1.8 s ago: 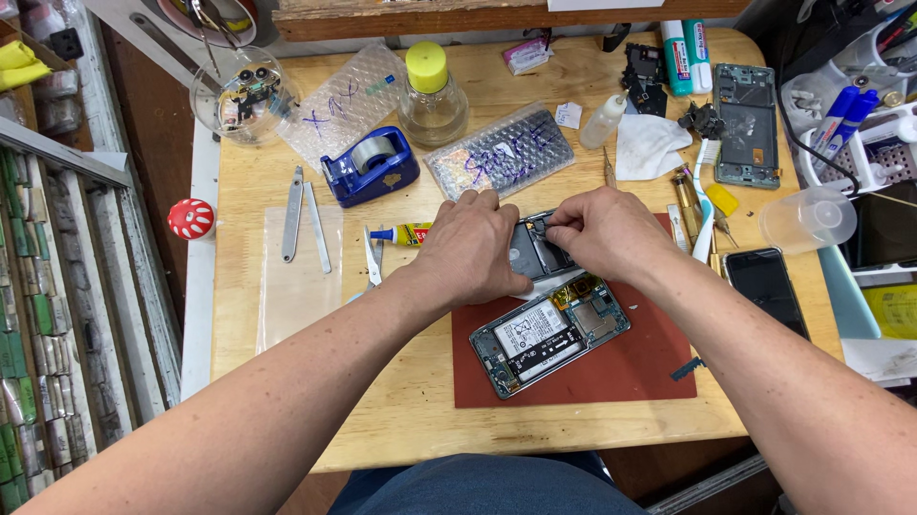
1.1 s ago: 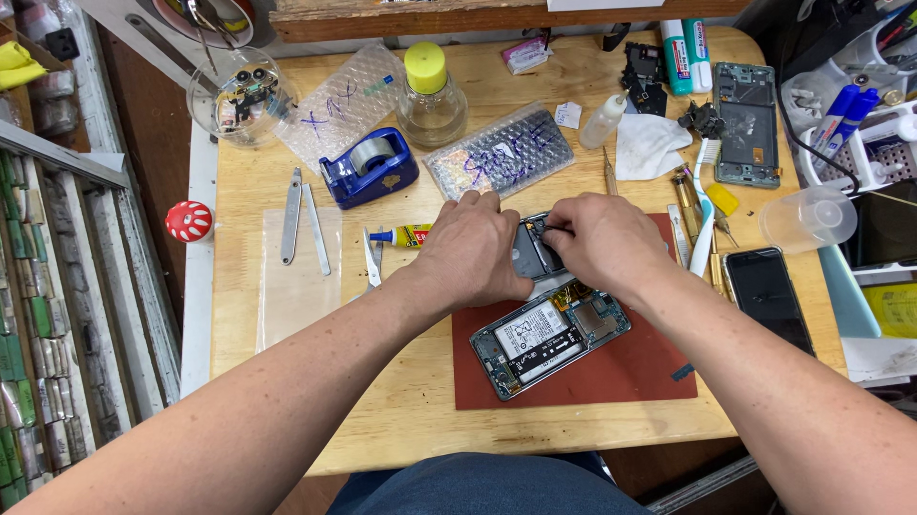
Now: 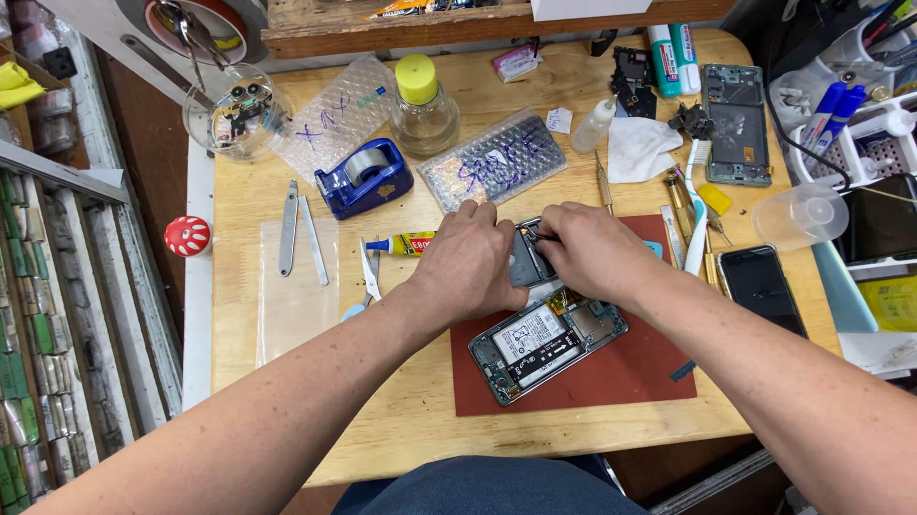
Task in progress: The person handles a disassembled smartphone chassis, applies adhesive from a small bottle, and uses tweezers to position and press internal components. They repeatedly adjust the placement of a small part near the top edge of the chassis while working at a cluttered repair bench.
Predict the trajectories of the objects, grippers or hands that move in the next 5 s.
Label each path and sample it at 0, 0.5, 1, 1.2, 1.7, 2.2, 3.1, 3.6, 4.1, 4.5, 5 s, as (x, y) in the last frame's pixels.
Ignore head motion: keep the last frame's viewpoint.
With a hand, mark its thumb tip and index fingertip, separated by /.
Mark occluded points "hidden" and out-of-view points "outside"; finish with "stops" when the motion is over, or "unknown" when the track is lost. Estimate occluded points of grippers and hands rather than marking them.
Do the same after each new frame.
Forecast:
gray phone mid-frame chassis: (523, 260) (523, 259) (523, 260) (523, 260) (523, 261) (521, 260) (535, 225) (493, 197) (499, 258) (516, 247) (517, 240)
black tweezers: (546, 237) (549, 236) (549, 236) (549, 235) (547, 235) (544, 234) (619, 170) (596, 161) (592, 234) (560, 238) (520, 230)
left hand: (518, 293)/(496, 246) (518, 295)/(497, 248) (517, 295)/(497, 247) (517, 295)/(496, 247) (518, 295)/(497, 248) (522, 295)/(501, 242) (507, 204)/(501, 197) (463, 191)/(474, 178) (477, 233)/(491, 225) (494, 234)/(499, 226) (499, 232)/(506, 224)
right hand: (543, 246)/(551, 242) (541, 246)/(549, 242) (543, 247)/(551, 243) (542, 245)/(550, 241) (541, 242)/(550, 239) (541, 242)/(550, 236) (615, 189)/(605, 184) (587, 172)/(578, 182) (578, 246)/(579, 245) (548, 240)/(544, 241) (506, 231)/(504, 233)

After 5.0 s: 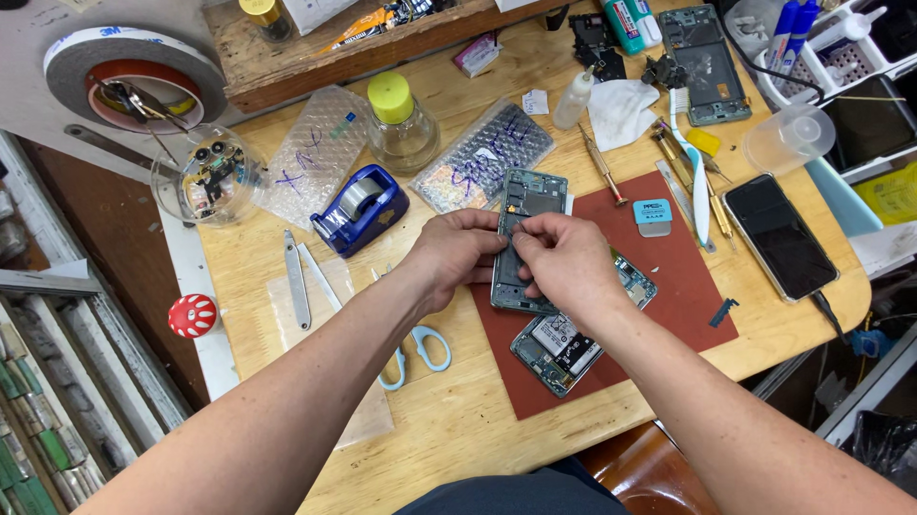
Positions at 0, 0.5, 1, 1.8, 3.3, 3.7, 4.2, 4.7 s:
black tweezers: (527, 232) (526, 231) (522, 229) (520, 237) (587, 222) (585, 229) (574, 225) (569, 226)
left hand: (505, 237)/(509, 227) (501, 236)/(503, 227) (502, 232)/(504, 226) (506, 236)/(505, 226) (505, 257)/(496, 228) (517, 288)/(494, 240) (527, 296)/(497, 235) (527, 298)/(497, 232)
right hand: (515, 237)/(511, 237) (516, 237)/(512, 236) (511, 236)/(509, 236) (514, 241)/(520, 237) (580, 235)/(582, 205) (573, 238)/(573, 206) (566, 235)/(564, 209) (566, 237)/(562, 211)

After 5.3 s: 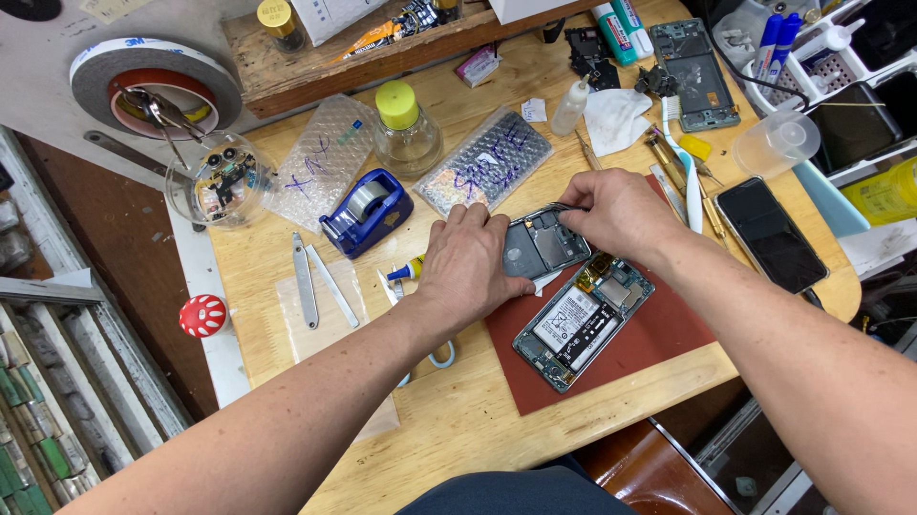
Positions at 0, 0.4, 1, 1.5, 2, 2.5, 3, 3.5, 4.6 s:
black tweezers: (572, 207) (570, 204) (570, 203) (570, 203) (571, 202) (561, 196) (540, 200) (540, 199) (611, 228)
left hand: (533, 298)/(500, 234) (533, 298)/(502, 235) (534, 297)/(503, 236) (532, 298)/(501, 238) (535, 297)/(503, 236) (535, 296)/(502, 237) (534, 296)/(503, 236) (533, 296)/(502, 235) (510, 267)/(487, 234)
right hand: (563, 220)/(567, 209) (559, 216)/(568, 216) (559, 217)/(567, 216) (559, 216)/(567, 217) (559, 214)/(566, 212) (548, 214)/(551, 204) (547, 213)/(556, 204) (546, 213)/(556, 204) (610, 203)/(592, 223)

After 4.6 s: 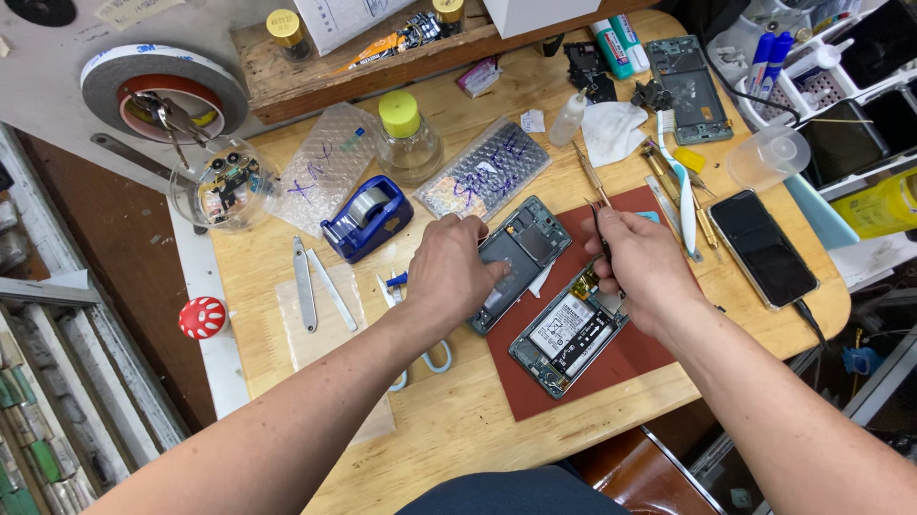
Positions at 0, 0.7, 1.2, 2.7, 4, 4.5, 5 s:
gray phone mid-frame chassis: (512, 262) (585, 186) (577, 192) (587, 186) (615, 217) (629, 227) (636, 216)
black tweezers: (602, 236) (655, 188) (655, 189) (613, 230) (629, 313) (640, 333) (639, 332)
crumpled white tissue: (540, 280) hidden hidden hidden (485, 157) (501, 82) (501, 82)
left hand: (504, 273)/(481, 241) (542, 224)/(542, 212) (531, 225)/(533, 216) (575, 232)/(573, 216) (465, 135)/(456, 125) (523, 154)/(523, 154) (572, 172)/(581, 175)
right hand: (601, 212)/(584, 231) (612, 192)/(604, 178) (609, 197)/(604, 180) (556, 253)/(648, 144) (640, 220)/(602, 214) (694, 240)/(600, 199) (712, 227)/(600, 198)

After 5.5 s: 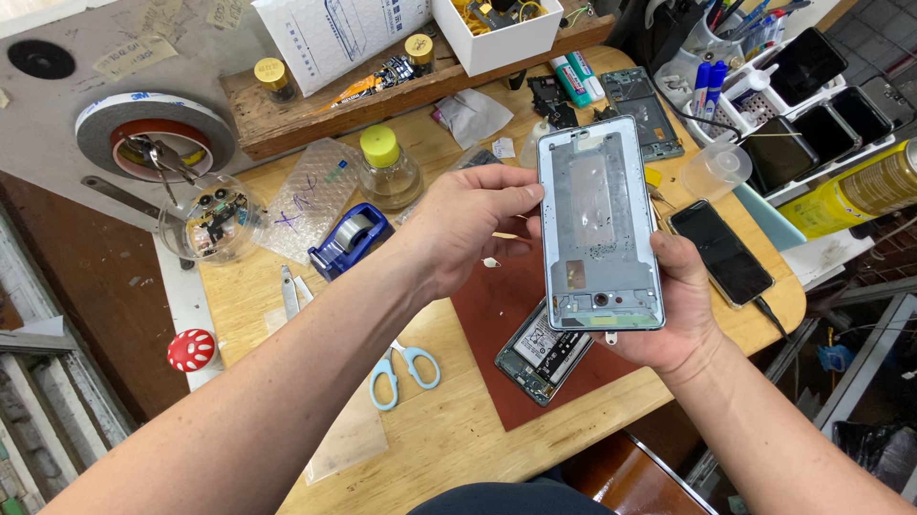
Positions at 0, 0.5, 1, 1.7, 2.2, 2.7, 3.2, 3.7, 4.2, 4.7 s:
gray phone mid-frame chassis: (599, 226) (532, 232) (500, 273) (502, 270) (502, 271) (502, 270) (502, 268) (499, 269) (504, 258) (491, 282)
black tweezers: (612, 335) (566, 229) (507, 250) (496, 262) (497, 263) (494, 262) (496, 262) (517, 259) (528, 222) (538, 234)
left hand: (537, 191)/(546, 191) (526, 221)/(541, 209) (491, 271)/(499, 250) (488, 269)/(499, 251) (489, 270)/(499, 252) (488, 270)/(502, 251) (488, 270)/(502, 253) (490, 272)/(496, 246) (498, 262)/(505, 230) (477, 261)/(482, 244)
right hand: (662, 232)/(565, 213) (512, 266)/(538, 209) (497, 257)/(497, 266) (491, 270)/(488, 265) (491, 271)/(490, 265) (494, 267)/(496, 263) (493, 268)/(496, 263) (490, 266)/(499, 269) (516, 229)/(516, 217) (526, 244)/(524, 226)

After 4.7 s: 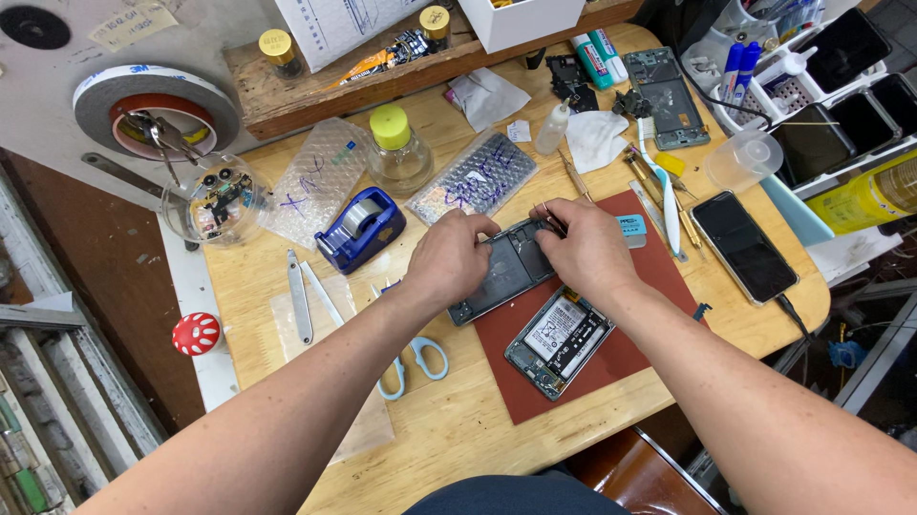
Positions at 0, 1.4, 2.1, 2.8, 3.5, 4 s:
black tweezers: (552, 223) (519, 216) (523, 219) (555, 183) (633, 164) (652, 169)
thin metal flex-cable strip: hidden (501, 234) (504, 235) (520, 189) (567, 171) (584, 177)
left hand: (487, 249)/(493, 232) (496, 250)/(493, 236) (497, 252)/(492, 238) (511, 217)/(501, 186) (542, 173)/(538, 146) (559, 175)/(555, 149)
right hand: (539, 233)/(537, 214) (530, 226)/(536, 217) (530, 229)/(530, 217) (546, 193)/(552, 180) (591, 178)/(587, 174) (612, 176)/(609, 186)

